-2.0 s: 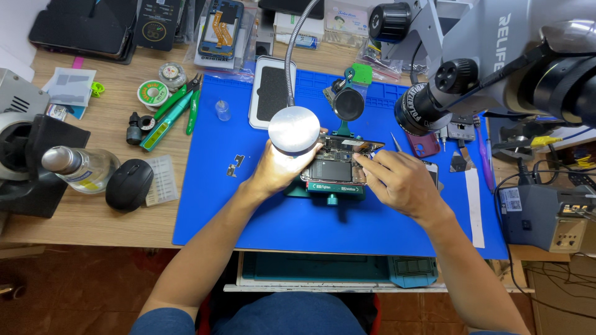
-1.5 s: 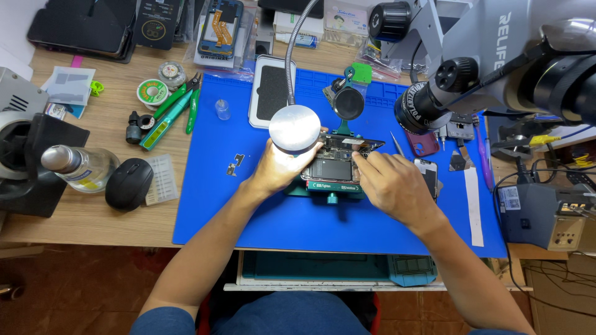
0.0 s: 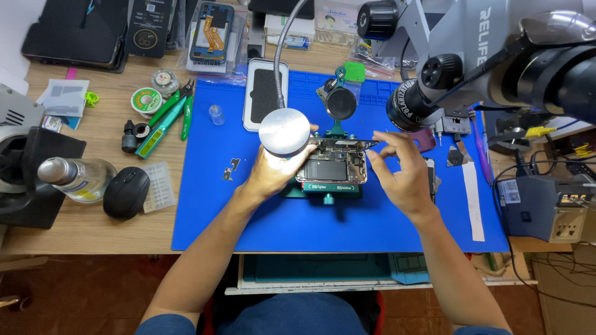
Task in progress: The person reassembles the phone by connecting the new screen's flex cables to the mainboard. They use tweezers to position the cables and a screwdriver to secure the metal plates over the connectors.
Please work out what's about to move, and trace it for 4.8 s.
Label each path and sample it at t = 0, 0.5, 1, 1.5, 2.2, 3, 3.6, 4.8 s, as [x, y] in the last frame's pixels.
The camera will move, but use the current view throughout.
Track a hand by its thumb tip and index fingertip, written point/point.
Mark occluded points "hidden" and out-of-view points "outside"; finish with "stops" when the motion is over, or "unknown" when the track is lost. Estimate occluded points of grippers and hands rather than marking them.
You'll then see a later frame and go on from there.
left hand: [315, 145]/[315, 128] [311, 158]/[294, 130] [359, 206]/[351, 194] [300, 160]/[283, 129] [316, 144]/[322, 128] [319, 145]/[323, 127] [320, 145]/[324, 127] [313, 151]/[312, 126]
right hand: [371, 151]/[376, 133] [361, 144]/[361, 139] [364, 145]/[364, 144] [363, 144]/[364, 144] [350, 148]/[356, 130] [351, 145]/[352, 132] [352, 143]/[353, 130] [360, 161]/[355, 150]

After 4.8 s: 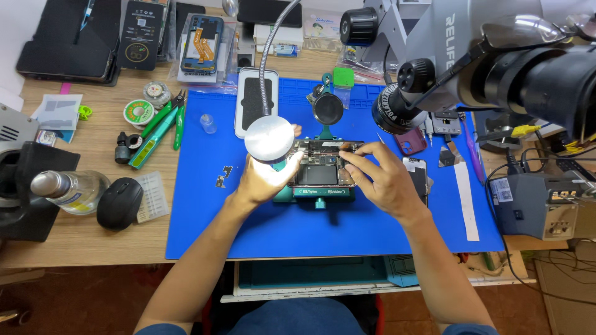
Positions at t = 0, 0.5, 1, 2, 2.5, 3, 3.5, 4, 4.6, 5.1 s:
left hand: [301, 157]/[299, 133] [291, 164]/[267, 136] [289, 149]/[293, 140] [313, 186]/[305, 187] [340, 185]/[332, 183] [343, 185]/[334, 184] [343, 189]/[330, 188] [341, 190]/[329, 186] [341, 189]/[328, 186] [334, 188]/[323, 188]
right hand: [348, 165]/[343, 155] [351, 165]/[345, 159] [351, 151]/[351, 147] [350, 160]/[349, 156] stops

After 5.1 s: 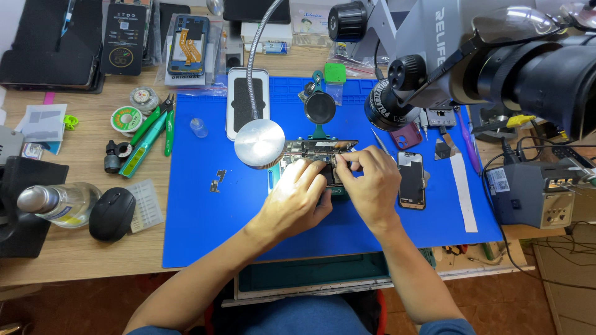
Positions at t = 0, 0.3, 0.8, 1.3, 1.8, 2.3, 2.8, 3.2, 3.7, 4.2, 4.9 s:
left hand: [330, 188]/[319, 188] [334, 190]/[322, 186] [337, 190]/[323, 184] [341, 189]/[327, 180] [343, 198]/[327, 186] [295, 192]/[278, 199] [279, 180]/[251, 138] [289, 183]/[266, 147] [291, 184]/[266, 146] [293, 183]/[282, 152] [287, 177]/[286, 162]
right hand: [343, 156]/[345, 159] [342, 156]/[345, 158] [341, 156]/[345, 158] [342, 155]/[344, 156] [342, 155]/[344, 157] [331, 179]/[333, 159] [326, 199]/[333, 159] [326, 201]/[332, 158] [327, 201]/[333, 159] [319, 182]/[318, 161] [311, 162]/[309, 165]

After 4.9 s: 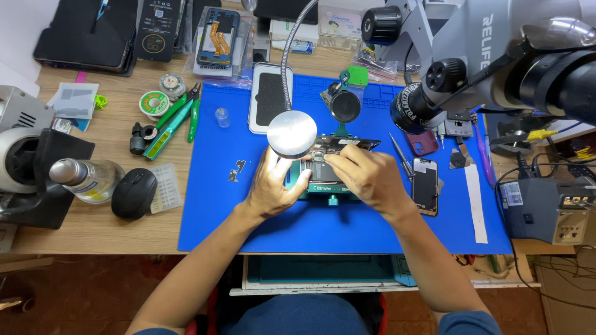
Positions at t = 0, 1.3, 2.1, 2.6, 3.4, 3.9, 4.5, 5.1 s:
left hand: [309, 171]/[310, 156] [311, 154]/[305, 137] [316, 146]/[319, 136] [324, 144]/[321, 134] [322, 145]/[323, 136] [321, 149]/[324, 136] [307, 139]/[324, 133] [308, 143]/[327, 132]
right hand: [334, 159]/[331, 162] [393, 145]/[393, 140] [361, 135]/[353, 132] [359, 141]/[351, 132] [391, 127]/[366, 124] [352, 147]/[358, 133] [354, 145]/[357, 138] [354, 145]/[355, 139]

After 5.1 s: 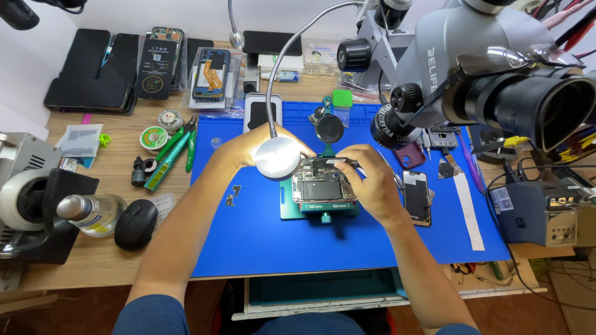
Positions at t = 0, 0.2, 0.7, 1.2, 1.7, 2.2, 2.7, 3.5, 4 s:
left hand: [296, 164]/[313, 153] [297, 164]/[313, 152] [300, 162]/[319, 155] [302, 163]/[319, 156] [306, 163]/[318, 158] [310, 159]/[322, 152] [290, 172]/[287, 149] [300, 175]/[294, 169] [298, 174]/[290, 170]
right hand: [338, 163]/[339, 157] [338, 162]/[339, 157] [338, 163]/[339, 159] [339, 163]/[339, 159] [339, 163]/[339, 159] [340, 163]/[340, 160] [342, 163]/[343, 160] [329, 183]/[323, 183] [327, 180]/[319, 181]

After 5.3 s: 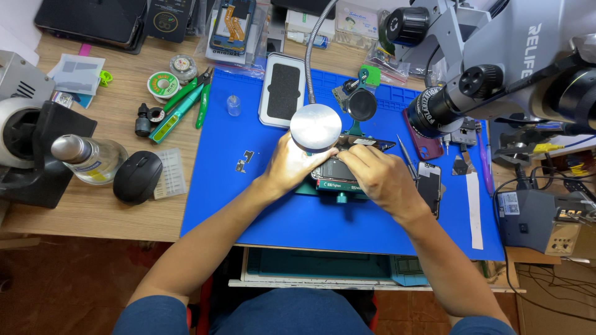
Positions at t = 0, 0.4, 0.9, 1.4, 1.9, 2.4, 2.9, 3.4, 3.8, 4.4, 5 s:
right hand: [346, 155]/[344, 157] [347, 157]/[342, 158] [353, 160]/[340, 156] [355, 163]/[340, 157] [355, 162]/[340, 157] [351, 164]/[341, 160] [353, 165]/[345, 162] [349, 162]/[341, 159] [350, 162]/[342, 160] [361, 165]/[356, 163] [355, 164]/[350, 162]

